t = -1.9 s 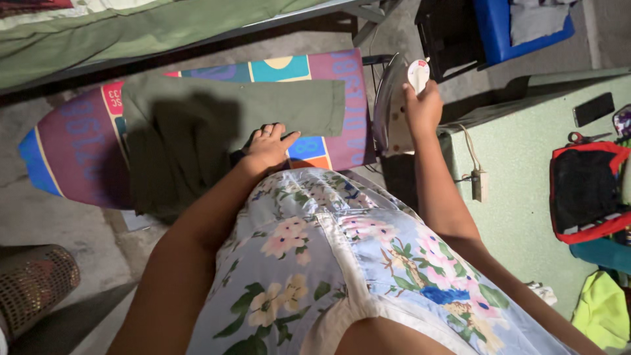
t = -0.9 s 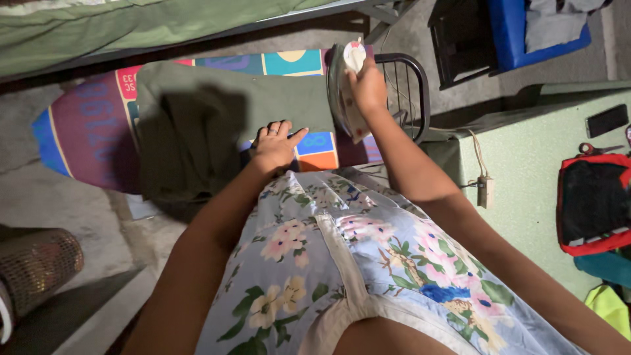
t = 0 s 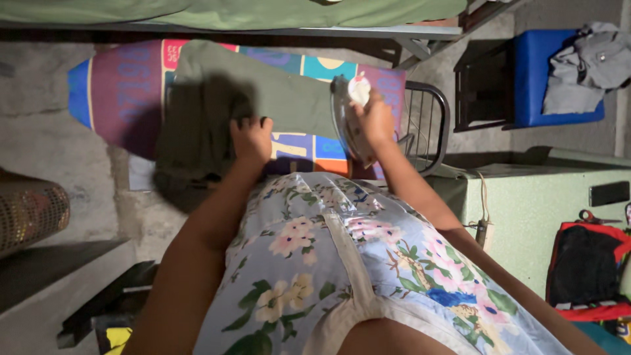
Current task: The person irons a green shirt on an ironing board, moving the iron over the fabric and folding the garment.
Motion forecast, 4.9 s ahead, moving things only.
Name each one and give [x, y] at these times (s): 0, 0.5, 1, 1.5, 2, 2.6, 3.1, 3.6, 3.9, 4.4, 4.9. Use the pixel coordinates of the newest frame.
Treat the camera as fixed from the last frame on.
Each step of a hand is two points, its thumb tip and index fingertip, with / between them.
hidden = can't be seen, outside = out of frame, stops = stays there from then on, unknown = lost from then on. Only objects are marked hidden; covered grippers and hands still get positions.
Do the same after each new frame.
white clothes iron: [356, 118] [363, 115] [284, 118] [278, 104] [257, 76] [242, 77] [276, 112] [261, 86] [306, 110] [322, 100] [344, 91]
olive green shirt: [232, 106] [222, 98] [223, 91] [236, 105] [232, 104] [236, 105] [242, 108] [240, 112] [254, 101] [257, 98] [260, 99]
left hand: [266, 130]/[267, 126] [253, 124]/[249, 117] [250, 122]/[248, 118] [232, 89]/[232, 88] [187, 39]/[179, 41] [205, 40]/[207, 43] [196, 43]/[198, 49] [220, 46]/[199, 40] [242, 58]/[233, 41] [237, 48]/[229, 43] [234, 48]/[226, 41]
right hand: [353, 106]/[367, 95] [359, 107]/[368, 87] [276, 114]/[282, 95] [271, 91]/[285, 73] [246, 66]/[261, 51] [232, 72]/[245, 56] [268, 103]/[284, 89] [256, 79]/[271, 67] [295, 106]/[309, 86] [317, 86]/[335, 77] [342, 78]/[360, 69]

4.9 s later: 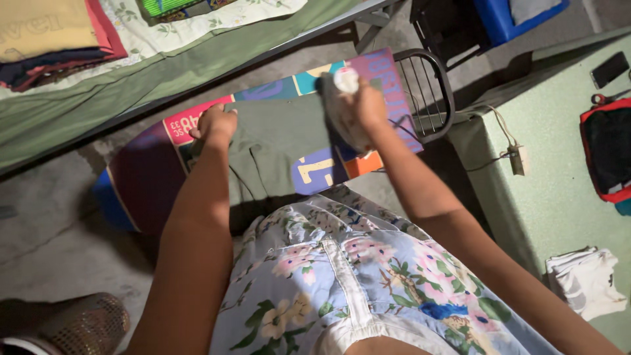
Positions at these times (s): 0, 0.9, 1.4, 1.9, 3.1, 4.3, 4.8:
white clothes iron: [349, 108] [312, 139] [265, 134] [267, 129] [395, 124] [390, 121] [409, 72]
olive green shirt: [274, 146] [246, 155] [245, 151] [253, 158] [249, 151] hidden hidden
left hand: [235, 112]/[225, 108] [193, 131]/[187, 124] [189, 107]/[183, 109] [190, 126]/[181, 135] [201, 170]/[202, 174] unknown
right hand: [343, 98]/[356, 83] [313, 133]/[312, 114] [264, 130]/[264, 106] [264, 125]/[262, 102] [390, 104]/[401, 100] [383, 101]/[394, 96] [323, 64]/[346, 30]

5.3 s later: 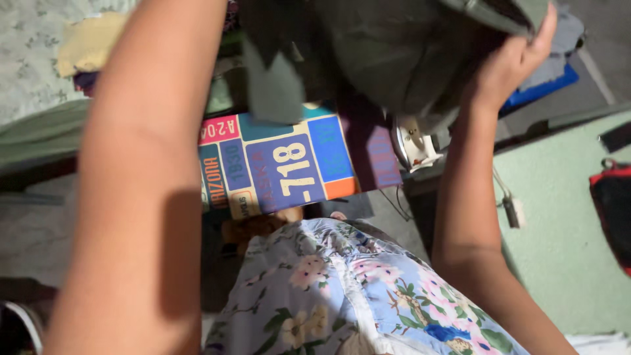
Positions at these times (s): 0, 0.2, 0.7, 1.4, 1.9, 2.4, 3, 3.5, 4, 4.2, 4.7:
white clothes iron: [417, 144] [417, 144] [417, 144] [417, 144] [417, 144] [417, 144] [417, 144] [417, 144] [428, 119] [431, 122] [411, 132]
olive green shirt: [404, 49] [347, 57] [309, 127] [318, 123] [283, 130] [289, 129] [285, 128] [288, 137] [286, 146] stops
left hand: outside [164, 7]/outside [206, 114]/[219, 110] [246, 28]/[260, 27] [195, 138]/[209, 143] [224, 159]/[224, 157] [207, 165]/[199, 160] [199, 172]/[197, 171] [236, 163]/[204, 153] [248, 166]/[222, 157] [250, 185]/[231, 176]
right hand: [512, 28]/outside [416, 128]/[410, 111] [326, 215]/[320, 210] [307, 211]/[308, 215] [328, 168]/[327, 168] [383, 149]/[387, 144] [368, 145]/[372, 131] [368, 132]/[365, 128] [434, 100]/[440, 94] [422, 107]/[434, 103] [419, 104]/[422, 106]

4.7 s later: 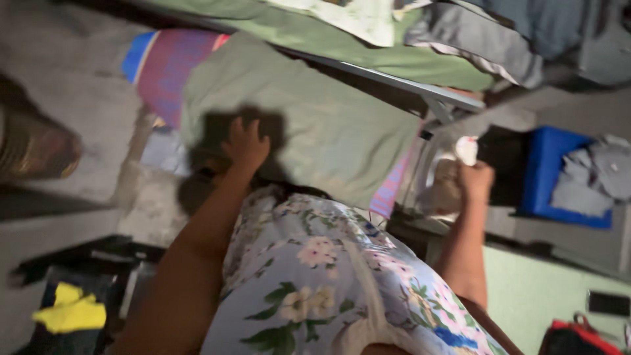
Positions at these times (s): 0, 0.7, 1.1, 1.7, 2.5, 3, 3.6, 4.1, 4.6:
white clothes iron: [449, 176] [337, 122] [334, 118] [227, 109] [292, 138] [234, 150] [214, 145] [209, 157] [275, 123]
olive green shirt: [296, 123] [294, 123] [306, 135] [310, 140] [307, 131] [313, 127] [310, 129] [322, 134] [325, 144]
left hand: [265, 139]/[253, 121] [210, 97]/[190, 85] [240, 81]/[241, 85] [211, 73]/[213, 75] [244, 132]/[234, 125] [228, 123]/[215, 119] [212, 116]/[199, 108] [214, 117]/[213, 119] [216, 117]/[214, 116]
right hand: [459, 160]/[460, 163] [375, 133]/[378, 117] [366, 127]/[379, 115] [273, 129]/[285, 114] [335, 131]/[350, 125] [281, 159]/[297, 141] [259, 144]/[278, 131] [244, 157]/[262, 143] [291, 121]/[311, 116]

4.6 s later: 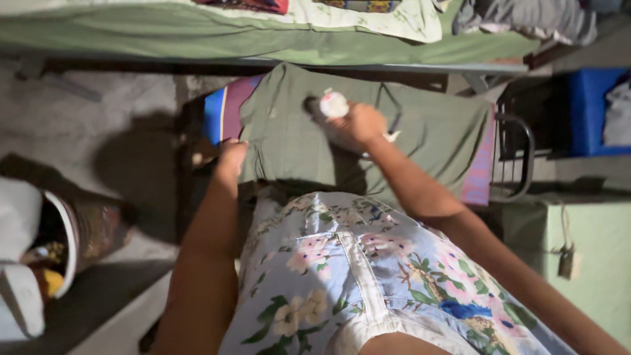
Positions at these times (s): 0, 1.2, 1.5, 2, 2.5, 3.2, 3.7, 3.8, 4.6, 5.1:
white clothes iron: [347, 120] [327, 114] [381, 106] [420, 116] [371, 134] [387, 143] [365, 145] [380, 150] [332, 164] [413, 153]
olive green shirt: [360, 136] [356, 130] [360, 127] [334, 128] [308, 121] [298, 121] [289, 123] [291, 125] [288, 124] [305, 122]
left hand: [249, 142]/[246, 141] [250, 109]/[248, 114] [292, 125]/[272, 127] [248, 112]/[240, 111] [211, 100]/[194, 97] [265, 169]/[248, 172] [246, 164]/[245, 166] [245, 162]/[241, 162] [250, 171]/[243, 171] [310, 159]/[308, 158]
right hand: [330, 122]/[346, 111] [311, 119]/[323, 106] [362, 105]/[376, 97] [399, 105]/[414, 102] [355, 135]/[369, 125] [369, 153]/[380, 138] [349, 154]/[356, 137] [364, 158]/[371, 142] [318, 179]/[324, 162] [401, 146]/[418, 146]

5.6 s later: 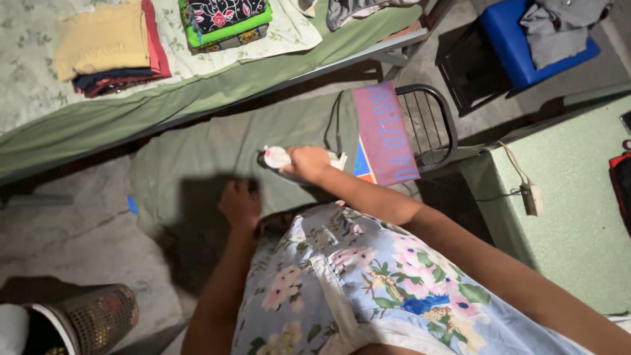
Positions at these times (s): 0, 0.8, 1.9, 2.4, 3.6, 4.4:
white clothes iron: [296, 165] [328, 134] [420, 108] stops
left hand: [255, 193]/[245, 183] [235, 173]/[232, 175] [329, 198]/[334, 178] [334, 197]/[337, 176] [257, 206]/[255, 202] [271, 235]/[271, 232]
right hand: [282, 172]/[293, 157] [311, 137]/[326, 124] [407, 95]/[421, 94] [410, 92]/[424, 92] [348, 153]/[356, 150] [371, 193]/[380, 195]

